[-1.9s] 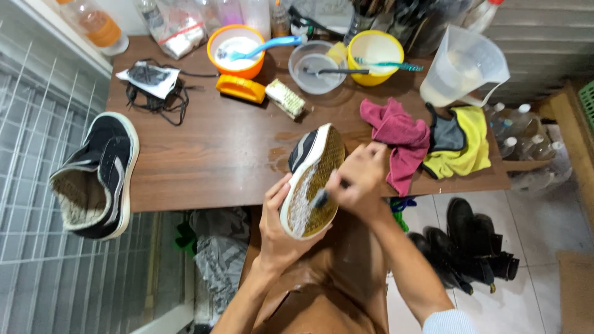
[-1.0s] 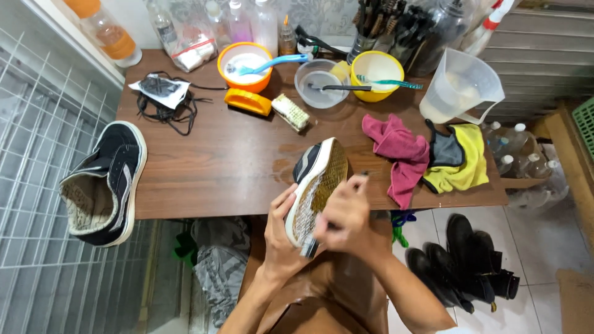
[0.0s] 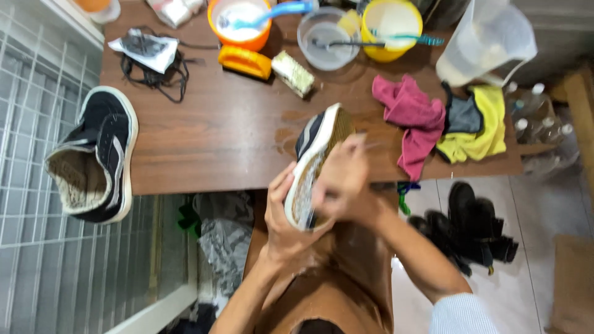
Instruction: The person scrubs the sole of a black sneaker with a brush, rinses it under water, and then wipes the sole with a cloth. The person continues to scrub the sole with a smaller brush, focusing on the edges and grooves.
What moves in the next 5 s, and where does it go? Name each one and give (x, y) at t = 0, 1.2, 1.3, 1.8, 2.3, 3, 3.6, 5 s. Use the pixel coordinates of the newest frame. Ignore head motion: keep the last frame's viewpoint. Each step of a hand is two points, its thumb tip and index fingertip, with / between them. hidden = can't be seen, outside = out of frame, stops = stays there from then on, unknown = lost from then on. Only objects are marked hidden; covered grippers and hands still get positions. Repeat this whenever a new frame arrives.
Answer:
black sneaker with white rim and gum sole: (314, 165) (304, 165) (308, 165) (321, 166) (328, 169) (329, 170) (328, 173) (317, 173)
black toothbrush: (331, 193) (366, 44) (360, 86) (353, 203) (369, 205) (378, 186) (371, 193) (358, 181)
left hand: (339, 207)/(292, 175) (328, 215)/(261, 175) (331, 215)/(269, 177) (343, 207)/(285, 183) (354, 210)/(295, 189) (348, 214)/(294, 190) (347, 214)/(296, 193) (336, 220)/(278, 190)
right hand: (340, 122)/(350, 135) (370, 43)/(362, 41) (363, 79)/(357, 89) (338, 191)/(352, 203) (367, 188)/(371, 212) (372, 173)/(379, 187) (363, 180)/(373, 195) (353, 169)/(363, 182)

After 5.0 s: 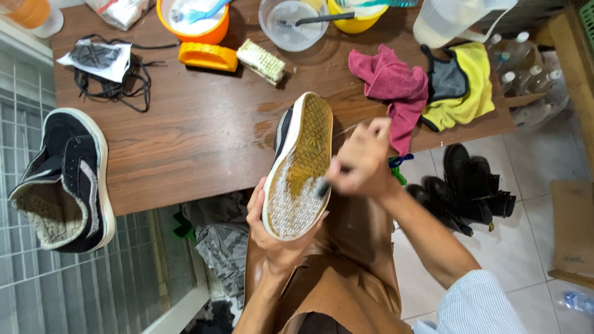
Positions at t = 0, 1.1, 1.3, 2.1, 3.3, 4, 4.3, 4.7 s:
black sneaker with white rim and gum sole: (299, 167) (286, 169) (287, 169) (294, 168) (309, 169) stops
black toothbrush: (343, 169) (333, 162) (344, 143) (347, 160) (359, 194) (339, 212) (333, 215) (329, 178)
left hand: (325, 213)/(260, 192) (307, 218)/(242, 189) (308, 220)/(243, 190) (317, 217)/(252, 188) (331, 212)/(272, 191) (334, 205)/(275, 188) (327, 213)/(281, 190) (339, 217)/(283, 194)
right hand: (337, 158)/(348, 169) (320, 152)/(331, 161) (333, 133)/(346, 143) (334, 152)/(348, 161) (347, 183)/(359, 195) (324, 206)/(344, 221) (320, 206)/(336, 215) (323, 169)/(335, 178)

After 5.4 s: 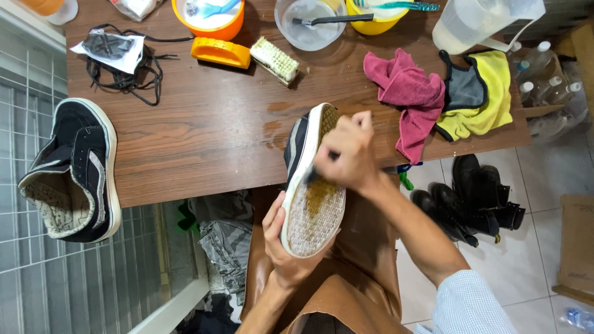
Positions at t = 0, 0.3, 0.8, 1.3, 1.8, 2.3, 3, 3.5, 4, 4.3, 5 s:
black sneaker with white rim and gum sole: (314, 181) (297, 180) (285, 176) (299, 176) (304, 176) (307, 175) (301, 177) (300, 176) (302, 175) (298, 176) (291, 171)
black toothbrush: (332, 156) (348, 48) (334, 25) (333, 148) (314, 194) (319, 187) (325, 161) (317, 190) (342, 135) (344, 126) (326, 157)
left hand: (336, 234)/(281, 211) (320, 237)/(252, 210) (302, 235)/(238, 201) (321, 233)/(259, 201) (325, 236)/(267, 206) (327, 232)/(270, 205) (318, 234)/(261, 206) (318, 233)/(260, 204) (319, 232)/(262, 203) (316, 232)/(260, 203) (307, 220)/(251, 186)
right hand: (327, 144)/(332, 159) (350, 33)/(353, 58) (327, 17)/(342, 25) (324, 138)/(332, 150) (297, 191)/(322, 200) (304, 176)/(309, 197) (317, 151)/(317, 164) (294, 185)/(304, 201) (333, 125)/(343, 137) (334, 116)/(340, 129) (309, 151)/(320, 162)

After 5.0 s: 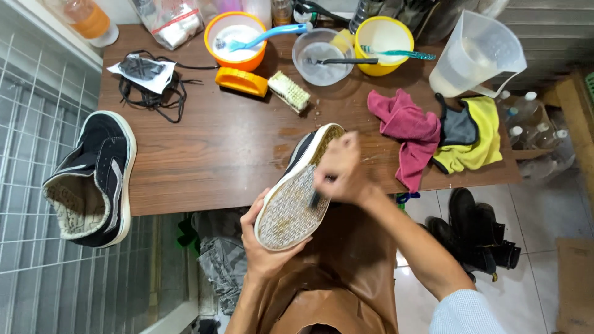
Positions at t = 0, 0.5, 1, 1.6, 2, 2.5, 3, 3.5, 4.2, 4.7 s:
black sneaker with white rim and gum sole: (297, 188) (300, 184) (289, 194) (284, 202) (283, 202) (280, 203) (286, 205) (295, 204) (300, 206) (301, 204)
black toothbrush: (330, 177) (345, 157) (348, 170) (353, 156) (363, 105) (337, 65) (324, 168) (337, 156) (341, 145) (323, 179)
left hand: (309, 236)/(260, 200) (311, 235)/(260, 197) (293, 248)/(244, 204) (288, 259)/(237, 215) (288, 257)/(234, 217) (286, 260)/(230, 221) (297, 261)/(247, 224) (305, 264)/(257, 226) (307, 263)/(259, 228) (310, 262)/(263, 228)
right hand: (314, 171)/(324, 182) (335, 148)/(344, 158) (339, 158)/(348, 175) (351, 153)/(354, 159) (350, 90)/(360, 110) (331, 67)/(338, 72) (307, 161)/(321, 176) (333, 145)/(338, 159) (337, 133)/(343, 149) (312, 174)/(318, 188)

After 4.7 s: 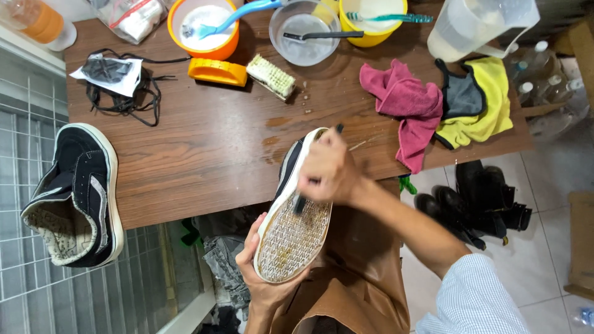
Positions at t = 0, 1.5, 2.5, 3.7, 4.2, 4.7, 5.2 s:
black toothbrush: (316, 176) (330, 146) (335, 121) (337, 132) (338, 135) (349, 114) (340, 144)
left hand: (311, 265)/(256, 238) (308, 272)/(253, 240) (310, 267)/(254, 242) (310, 265)/(254, 241) (304, 266)/(248, 235) (304, 265)/(250, 237) (300, 261)/(245, 234)
right hand: (304, 172)/(313, 186) (321, 138)/(329, 153) (329, 110)/(334, 127) (330, 122)/(339, 138) (331, 124)/(335, 142) (343, 100)/(348, 120) (332, 130)/(339, 149)

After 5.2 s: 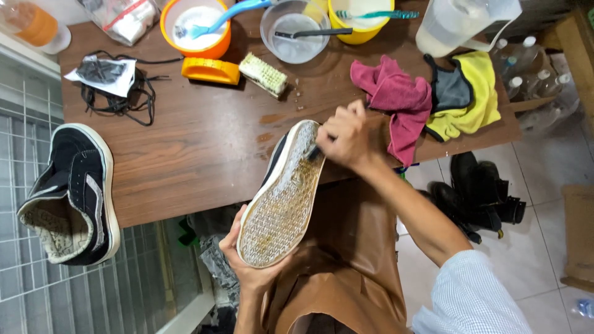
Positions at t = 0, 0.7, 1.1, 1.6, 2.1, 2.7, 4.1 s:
black sneaker with white rim and gum sole: (281, 195) (305, 166) (271, 186) (301, 182) (307, 182) (316, 188) (325, 196)
black toothbrush: (331, 137) (329, 133) (291, 150) (322, 43) (312, 47) (330, 205) (336, 213)
left hand: (294, 252)/(239, 226) (337, 258)/(299, 238) (286, 216)/(247, 167) (302, 224)/(258, 187) (309, 224)/(266, 187) (328, 231)/(286, 196) (329, 237)/(295, 208)
right hand: (323, 124)/(331, 142) (307, 192)/(325, 137) (303, 200)/(282, 155) (323, 44)/(321, 39) (313, 43)/(312, 47) (312, 197)/(332, 206) (324, 207)/(333, 212)

